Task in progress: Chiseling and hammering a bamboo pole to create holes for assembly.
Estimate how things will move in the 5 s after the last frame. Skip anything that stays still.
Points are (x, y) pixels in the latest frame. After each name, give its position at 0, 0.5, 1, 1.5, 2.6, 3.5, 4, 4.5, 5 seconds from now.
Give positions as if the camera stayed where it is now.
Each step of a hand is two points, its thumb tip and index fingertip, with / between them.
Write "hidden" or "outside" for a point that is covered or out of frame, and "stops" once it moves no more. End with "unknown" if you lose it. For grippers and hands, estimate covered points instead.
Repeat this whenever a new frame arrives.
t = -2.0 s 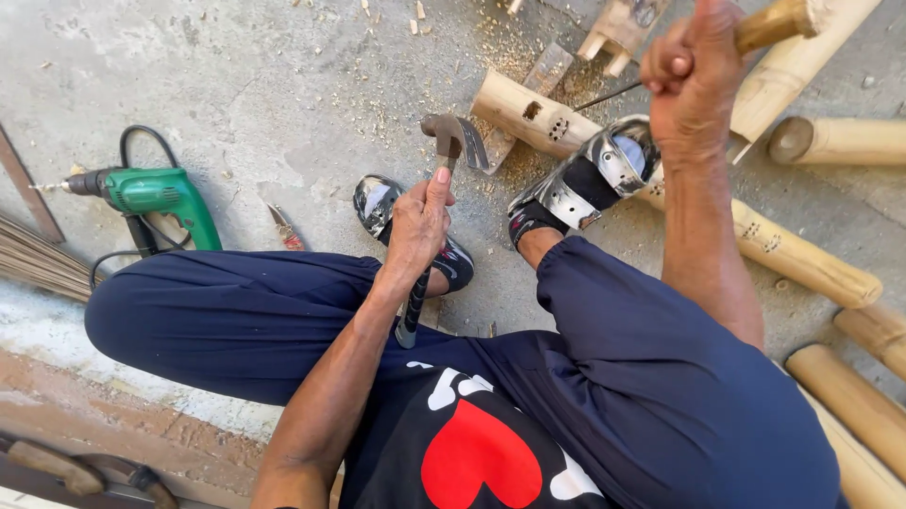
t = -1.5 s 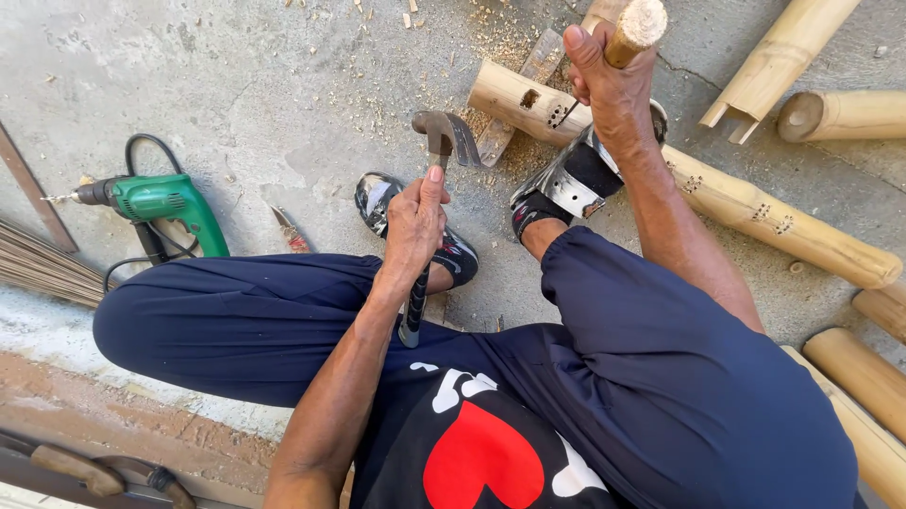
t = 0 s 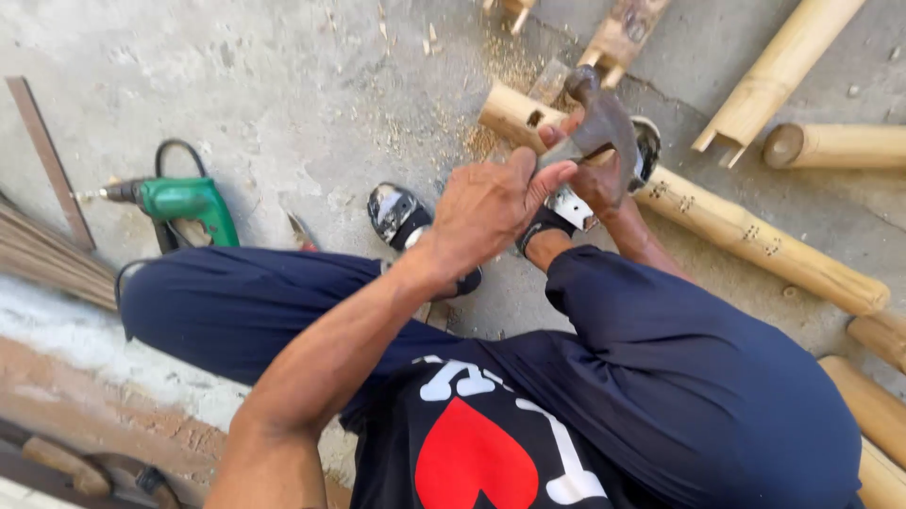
claw hammer: (561, 153) (543, 159) (460, 140) (457, 153) (540, 103) (461, 143) (520, 97) (573, 89) (483, 143)
wooden-handled chisel: (603, 99) (611, 102) (620, 105) (597, 72) hidden (571, 73) (594, 86) (619, 99) (645, 113)
left hand: (572, 179)/(524, 183) (547, 181)/(508, 189) (459, 162)/(461, 192) (453, 163)/(465, 195) (544, 116)/(514, 133) (457, 157)/(457, 185) (516, 114)/(493, 134) (573, 114)/(530, 131) (480, 151)/(472, 175)
right hand: (545, 125)/(562, 141) (521, 128)/(539, 107) (557, 103)/(580, 119) (550, 59)/(571, 77) (532, 98)/(548, 104) (528, 71)/(548, 82) (516, 84)/(529, 82) (532, 91)/(554, 75) (605, 80)/(619, 105)

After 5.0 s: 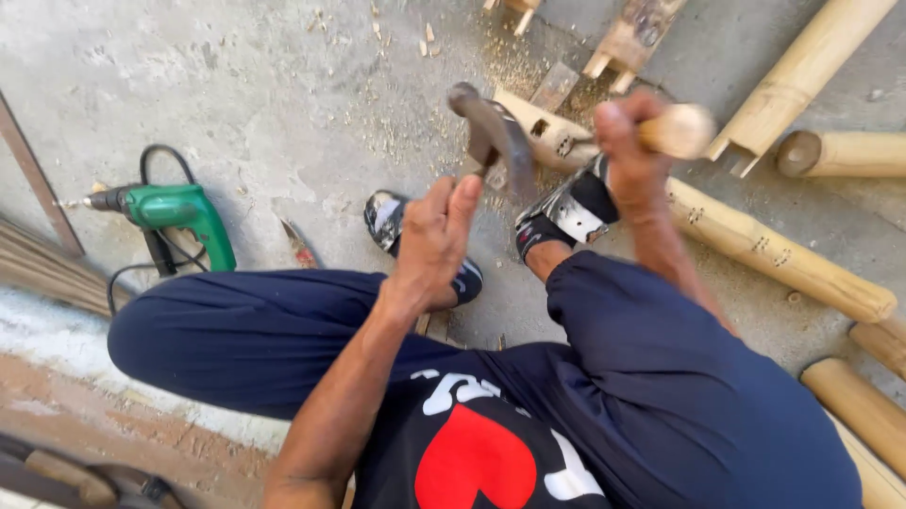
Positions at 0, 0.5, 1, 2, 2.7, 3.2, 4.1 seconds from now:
claw hammer: (477, 170) (452, 175) (447, 171) (566, 92) (421, 159) (441, 160) (438, 158)
wooden-handled chisel: (640, 136) (601, 72) (593, 74) hidden (590, 118) (587, 83) (590, 88)
left hand: (475, 180)/(467, 201) (448, 184)/(459, 214) (445, 182)/(456, 211) (585, 118)/(539, 130) (418, 170)/(429, 201) (441, 174)/(446, 204) (438, 172)/(441, 203)
right hand: (599, 103)/(613, 127) (565, 41)/(577, 57) (551, 52)/(568, 76) (550, 88)/(557, 86) (558, 102)/(573, 122) (541, 70)/(557, 86) (544, 69)/(558, 86)

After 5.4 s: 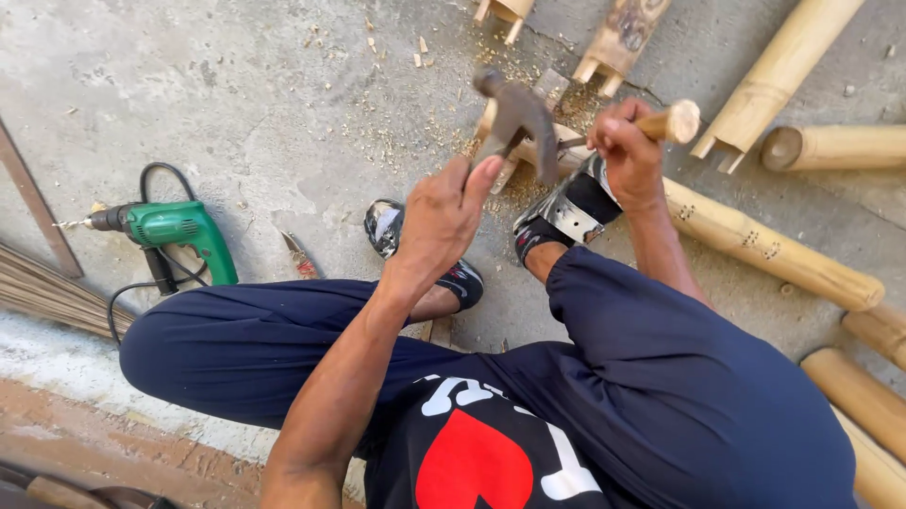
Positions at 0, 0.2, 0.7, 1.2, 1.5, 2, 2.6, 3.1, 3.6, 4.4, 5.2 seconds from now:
claw hammer: (488, 150) (456, 166) (449, 172) (454, 167) (459, 165) (545, 163) (558, 186) (457, 169) (425, 176) (475, 147) (488, 115)
wooden-handled chisel: (634, 130) (611, 129) (601, 102) (602, 101) (599, 102) (588, 116) (575, 131) (496, 185) (655, 59) (619, 84) (625, 94)
left hand: (495, 166)/(475, 193) (455, 183)/(447, 209) (448, 185)/(445, 214) (455, 183)/(447, 215) (462, 182)/(448, 216) (557, 185)/(519, 194) (560, 199)/(524, 197) (461, 187)/(453, 216) (427, 187)/(440, 213) (479, 160)/(466, 191) (491, 128)/(470, 160)
right hand: (582, 131)/(595, 134) (576, 113)/(593, 134) (567, 81)/(577, 106) (569, 83)/(579, 107) (566, 84)/(575, 109) (545, 128)/(555, 137) (531, 144)/(547, 146) (486, 185)/(493, 166) (639, 25)/(641, 56) (600, 55)/(597, 76) (615, 45)/(604, 71)

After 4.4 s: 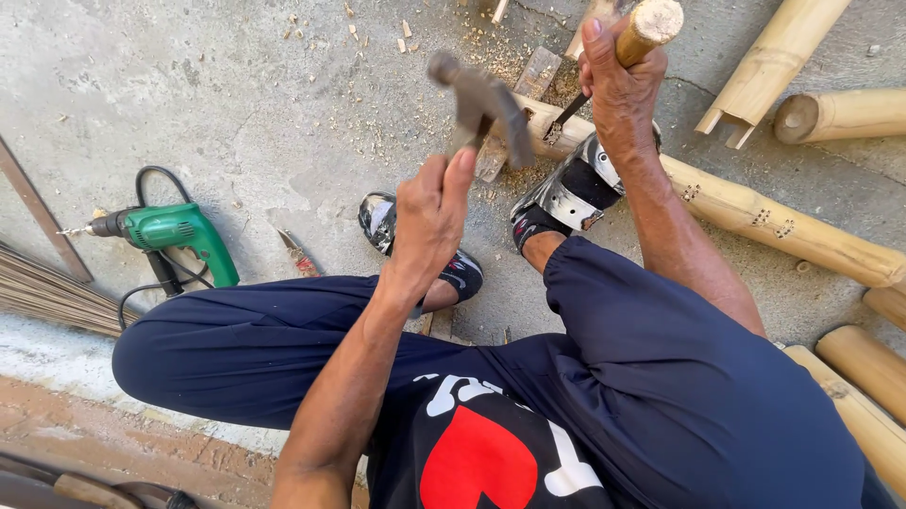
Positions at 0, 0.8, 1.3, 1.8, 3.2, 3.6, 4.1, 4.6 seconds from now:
claw hammer: (463, 141) (475, 106) (445, 158) (457, 152) (471, 169) (475, 168) (478, 171) (480, 175)
wooden-handled chisel: (619, 59) (627, 69) (649, 73) (649, 78) (642, 65) (636, 76) (640, 78) (641, 85)
left hand: (468, 156)/(457, 188) (478, 122)/(460, 154) (444, 167)/(441, 200) (457, 161)/(445, 197) (471, 180)/(449, 213) (476, 180)/(451, 216) (477, 183)/(453, 218) (481, 187)/(456, 222)
right hand: (597, 29)/(595, 52) (614, 15)/(603, 43) (644, 32)/(639, 61) (646, 41)/(638, 72) (632, 28)/(625, 59) (624, 43)/(618, 74) (626, 41)/(618, 77) (642, 45)/(625, 75)

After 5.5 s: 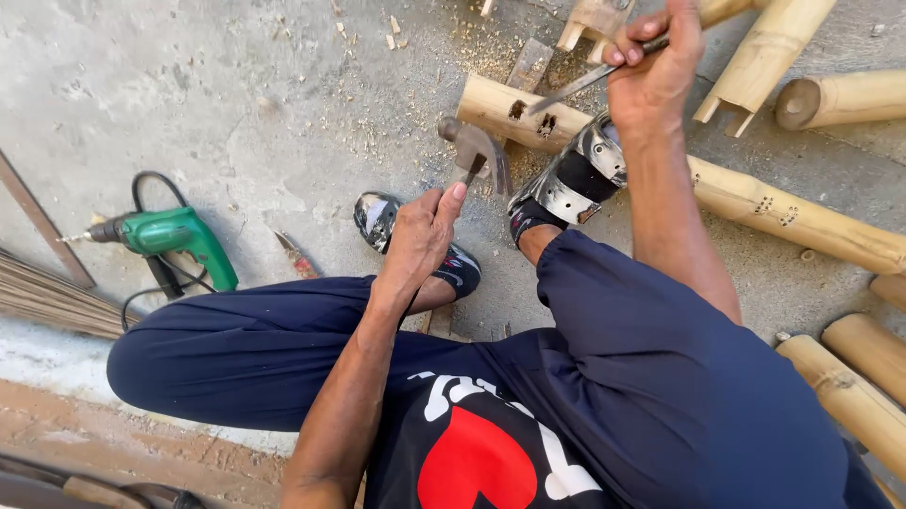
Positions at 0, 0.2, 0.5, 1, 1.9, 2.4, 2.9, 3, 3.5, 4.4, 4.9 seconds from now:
claw hammer: (459, 180) (455, 173) (454, 173) (455, 170) (523, 183) (476, 186) (427, 182) (440, 178) (512, 152) (422, 175) (437, 171)
wooden-handled chisel: (654, 42) (625, 60) (615, 80) (608, 82) (574, 116) (558, 132) (619, 74) (628, 69) (623, 98) (635, 46) (631, 60)
left hand: (460, 187)/(451, 220) (458, 182)/(447, 216) (456, 182)/(446, 217) (458, 180)/(446, 217) (539, 208)/(492, 217) (481, 205)/(457, 223) (424, 188)/(438, 214) (437, 191)/(444, 218) (522, 172)/(490, 178) (431, 176)/(440, 208) (445, 173)/(451, 207)
right hand: outside/(664, 33) (618, 19)/(610, 55) (595, 41)/(596, 71) (580, 56)/(594, 90) (525, 116)/(533, 107) (517, 139)/(538, 145) (565, 77)/(583, 95) (584, 56)/(602, 72) (558, 84)/(570, 96) (662, 20)/(652, 17) (625, 42)/(615, 45)

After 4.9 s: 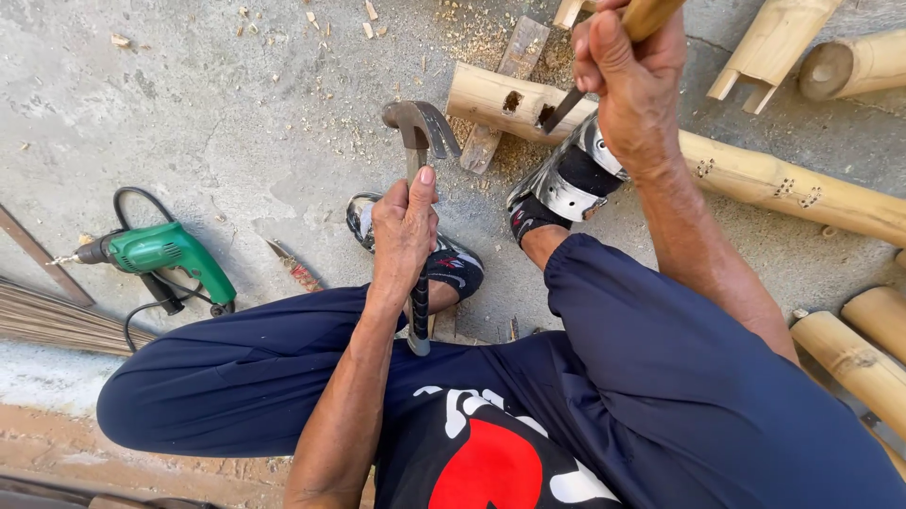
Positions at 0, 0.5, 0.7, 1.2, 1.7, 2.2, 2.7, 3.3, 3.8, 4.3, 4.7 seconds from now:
claw hammer: (418, 170) (421, 168) (420, 168) (421, 169) (423, 173) (495, 209) (536, 231) (429, 153) (444, 161) (451, 161) (472, 148)
wooden-handled chisel: (620, 40) (636, 102) (638, 105) (634, 108) (633, 112) (607, 134) (561, 149) (620, 61) (616, 65) (614, 67) (617, 73)
left hand: (426, 172)/(436, 205) (430, 174)/(439, 205) (429, 174)/(439, 205) (432, 175)/(440, 207) (434, 178)/(438, 211) (505, 232)/(485, 218) (552, 254)/(510, 234) (429, 169)/(437, 199) (443, 175)/(445, 207) (454, 179)/(448, 211) (475, 170)/(458, 204)
right hand: (613, 20)/(602, 23) (618, 66)/(624, 102) (624, 71)/(629, 105) (617, 77)/(626, 110) (617, 80)/(624, 114) (569, 107)/(576, 136) (519, 133)/(530, 141) (584, 38)/(587, 58) (590, 36)/(597, 53) (587, 41)/(594, 60) (586, 45)/(596, 66)

